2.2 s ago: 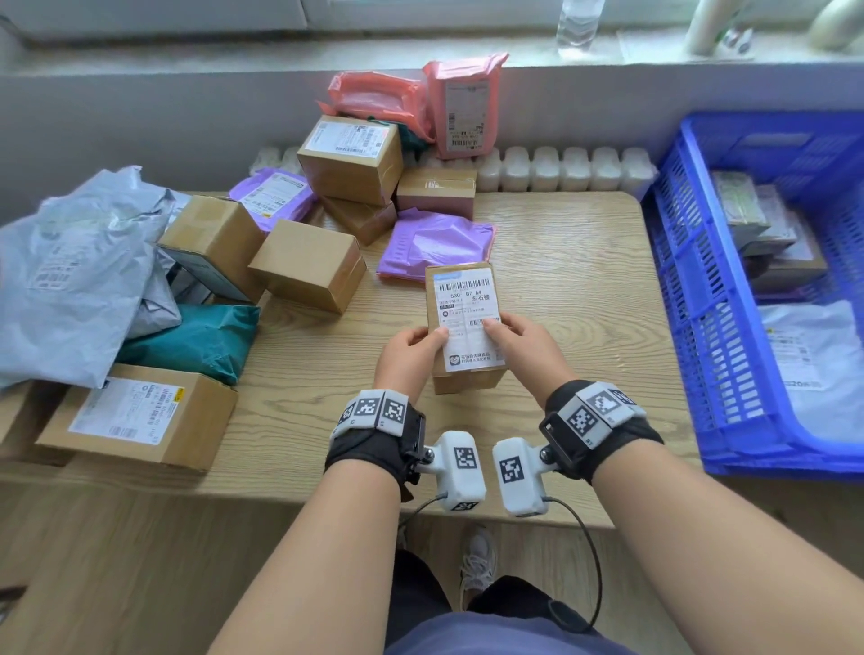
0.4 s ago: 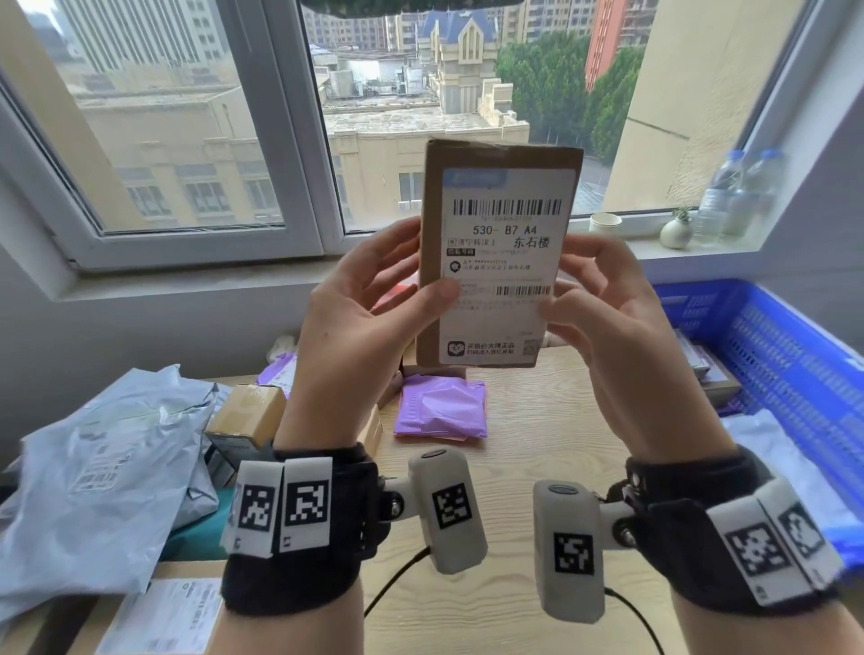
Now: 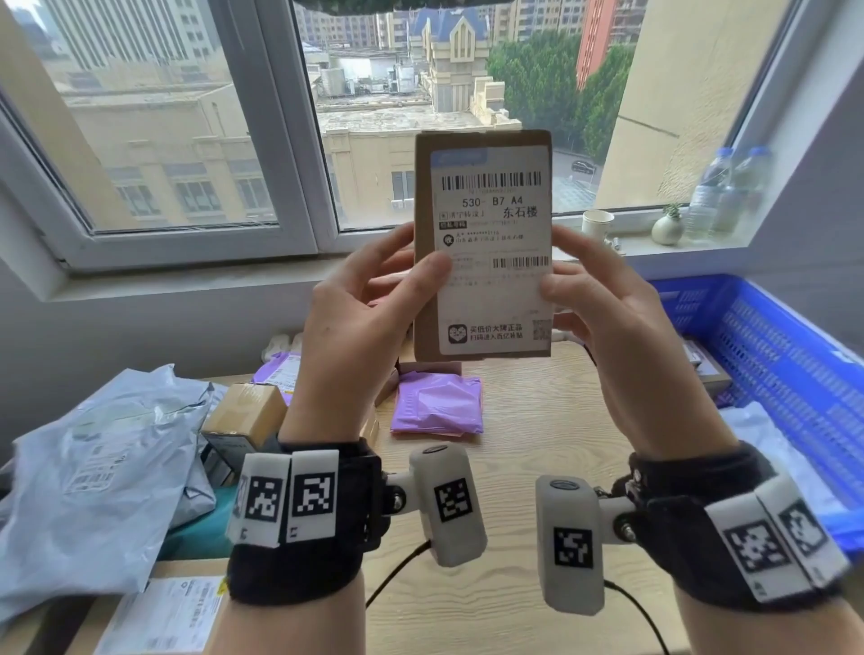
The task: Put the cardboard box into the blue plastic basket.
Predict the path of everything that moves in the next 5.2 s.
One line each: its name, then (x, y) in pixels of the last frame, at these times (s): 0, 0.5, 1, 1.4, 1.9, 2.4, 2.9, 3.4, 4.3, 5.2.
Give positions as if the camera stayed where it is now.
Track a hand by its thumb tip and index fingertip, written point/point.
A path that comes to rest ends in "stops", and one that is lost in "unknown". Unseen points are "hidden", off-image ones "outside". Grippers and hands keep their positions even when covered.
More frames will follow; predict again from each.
small cardboard box with white label: (483, 244) (485, 265) (511, 298) (649, 326) outside outside (862, 337) (807, 327) (719, 328) (713, 330)
left hand: (447, 266)/(434, 225) (448, 268)/(439, 244) (463, 308)/(464, 274) (636, 331)/(600, 306) outside outside outside/(855, 322) (813, 334)/(797, 329) (727, 335)/(716, 327) (716, 340)/(706, 326)
right hand: (542, 281)/(532, 226) (542, 301)/(531, 248) (568, 342)/(556, 285) (722, 376)/(706, 319) outside outside outside (844, 331)/(825, 323) (742, 334)/(729, 325) (736, 337)/(737, 331)

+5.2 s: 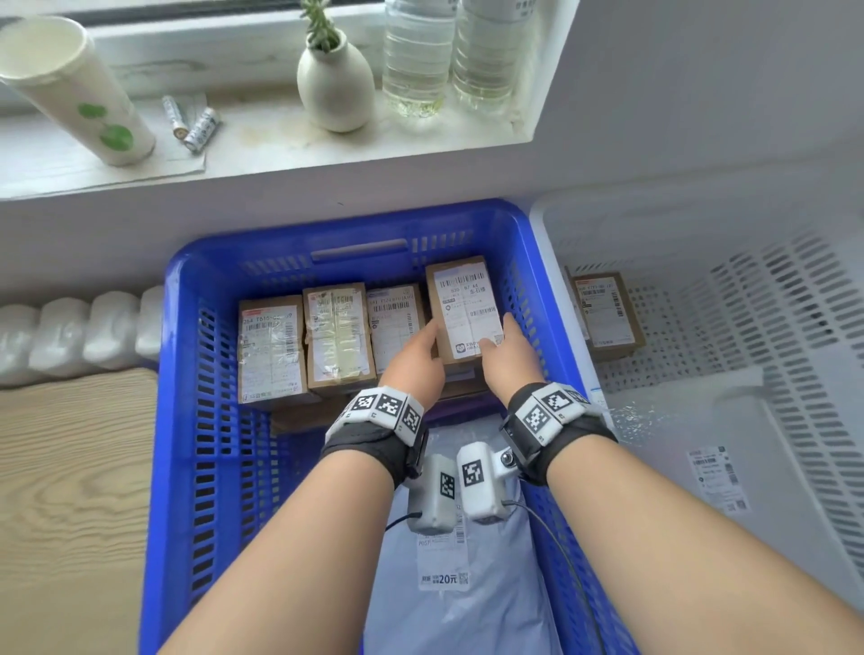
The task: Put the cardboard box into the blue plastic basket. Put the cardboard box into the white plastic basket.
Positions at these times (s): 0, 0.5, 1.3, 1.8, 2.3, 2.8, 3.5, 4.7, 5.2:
left hand: (432, 359)/(438, 315) (431, 415)/(406, 362) outside outside outside outside outside outside outside
right hand: (488, 337)/(508, 312) (496, 395)/(499, 363) outside outside outside outside outside outside outside

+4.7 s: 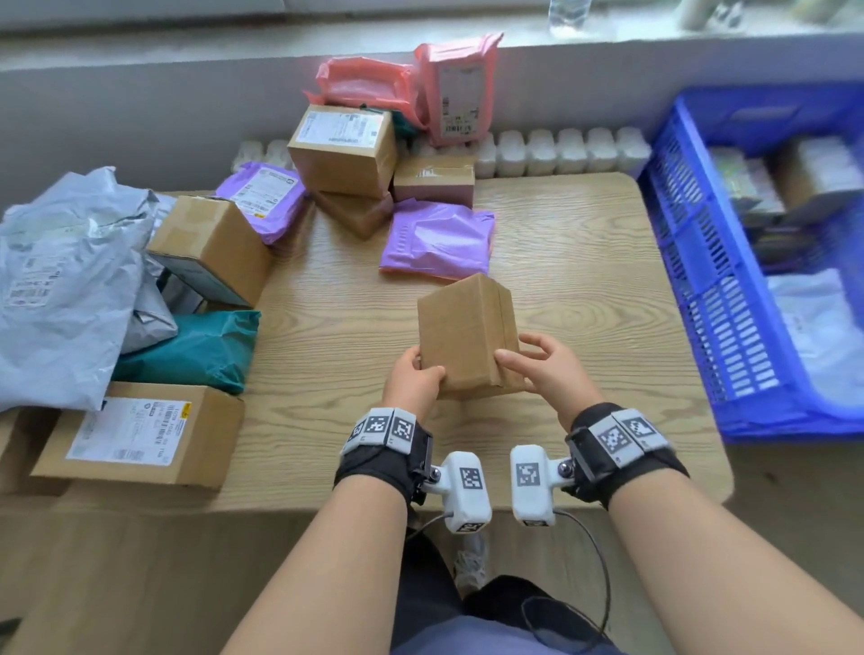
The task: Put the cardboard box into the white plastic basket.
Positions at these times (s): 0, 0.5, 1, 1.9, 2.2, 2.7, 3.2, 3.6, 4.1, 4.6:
small cardboard box with white label: (468, 335) (453, 343) (438, 345) (426, 375) (445, 385) (437, 368) (439, 325) (436, 205) outside outside
left hand: (439, 373)/(439, 346) (438, 355)/(431, 342) (401, 366)/(397, 353) (389, 375)/(354, 341) (416, 367)/(415, 332) (419, 368)/(407, 371) (404, 331)/(395, 327) (384, 218)/(366, 202) outside outside
right hand: (497, 353)/(514, 335) (490, 355)/(485, 346) (461, 361)/(474, 362) (455, 394)/(458, 353) (471, 378)/(460, 340) (470, 365)/(486, 357) (480, 328)/(465, 315) (497, 213)/(486, 195) outside outside

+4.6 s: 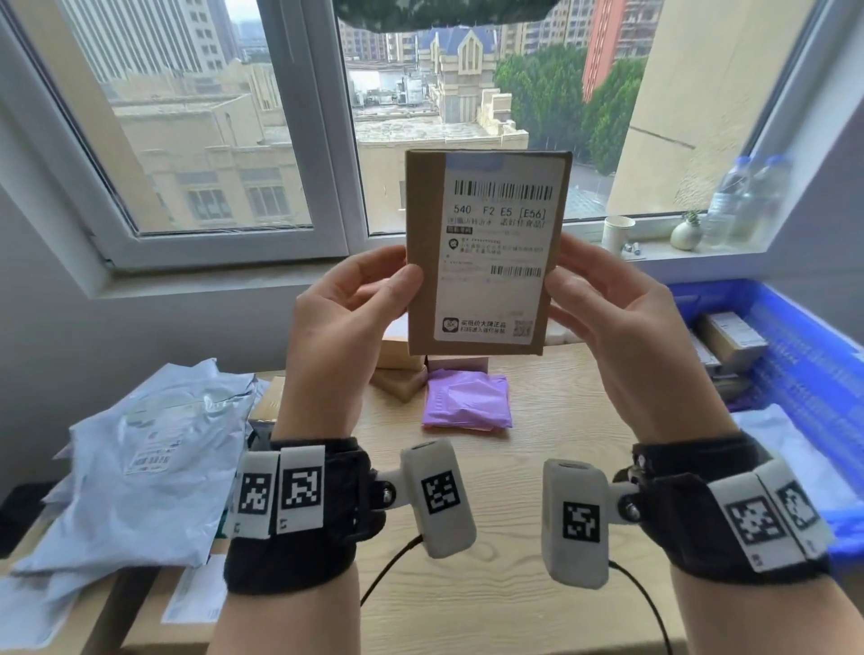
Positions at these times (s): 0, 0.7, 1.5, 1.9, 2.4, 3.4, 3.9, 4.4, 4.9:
small cardboard box with white label: (485, 253) (488, 254) (565, 330) (722, 407) outside outside outside outside outside
left hand: (416, 273)/(410, 251) (413, 248)/(424, 247) (517, 313)/(510, 306) (677, 383)/(675, 381) outside outside outside outside outside
right hand: (551, 279)/(546, 234) (570, 259)/(553, 223) (624, 348)/(623, 313) (801, 427)/(798, 400) outside outside outside outside outside

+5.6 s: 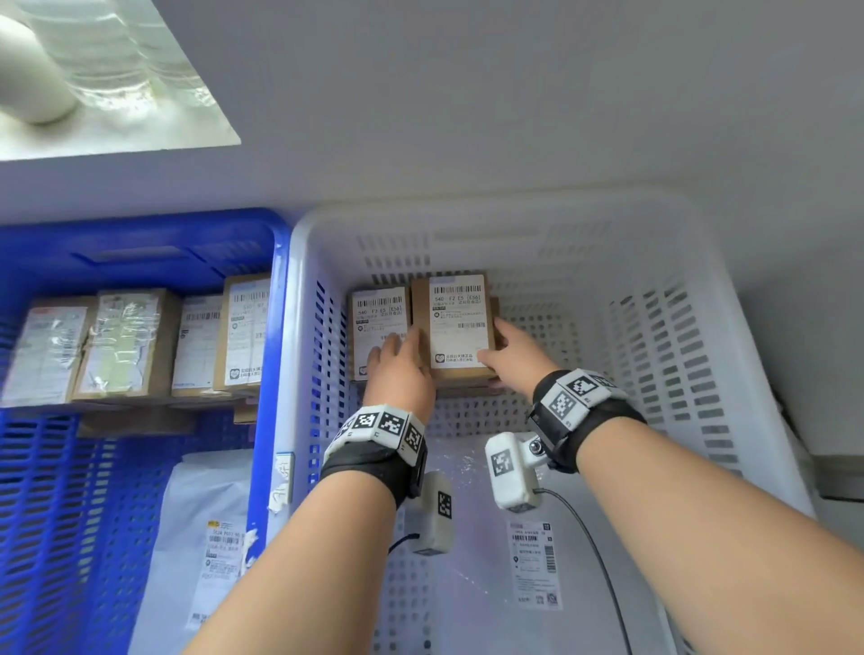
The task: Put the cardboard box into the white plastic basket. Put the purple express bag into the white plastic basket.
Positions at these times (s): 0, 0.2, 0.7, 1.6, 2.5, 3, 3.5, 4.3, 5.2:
left hand: (413, 367)/(413, 327) (405, 383)/(419, 327) (414, 397)/(405, 344) outside unknown
right hand: (479, 355)/(473, 324) (479, 355)/(473, 325) (500, 375)/(517, 343) outside unknown

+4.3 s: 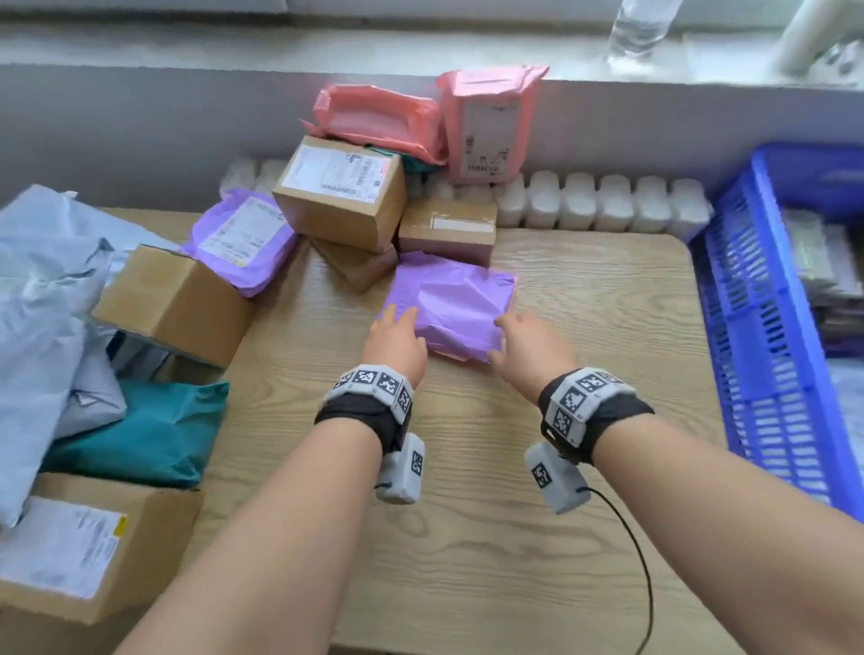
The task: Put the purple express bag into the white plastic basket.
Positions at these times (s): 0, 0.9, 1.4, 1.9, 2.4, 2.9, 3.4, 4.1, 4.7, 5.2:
purple express bag: (451, 305) (492, 313) (541, 356) (566, 345) (563, 331) (555, 443) (550, 453) (602, 478) (591, 442) (628, 378)
flat pink express bag: hidden (509, 388) (577, 466) (510, 466) (522, 459) (521, 437) stops
left hand: (415, 338)/(408, 307) (432, 352)/(432, 321) (501, 416)/(428, 376) (441, 473)/(427, 449) (455, 441)/(425, 409) (540, 496)/(524, 459) (541, 519)/(522, 472) (617, 471)/(625, 428) (583, 466)/(585, 473) (623, 446)/(634, 468)
right hand: (491, 352)/(500, 327) (566, 347)/(563, 329) (651, 393)/(646, 380) (677, 389)/(672, 392) (664, 386)/(660, 396) (645, 515)/(643, 534) (617, 518)/(630, 487) (687, 483)/(668, 483) (714, 484)/(716, 457) (771, 465)/(757, 454)

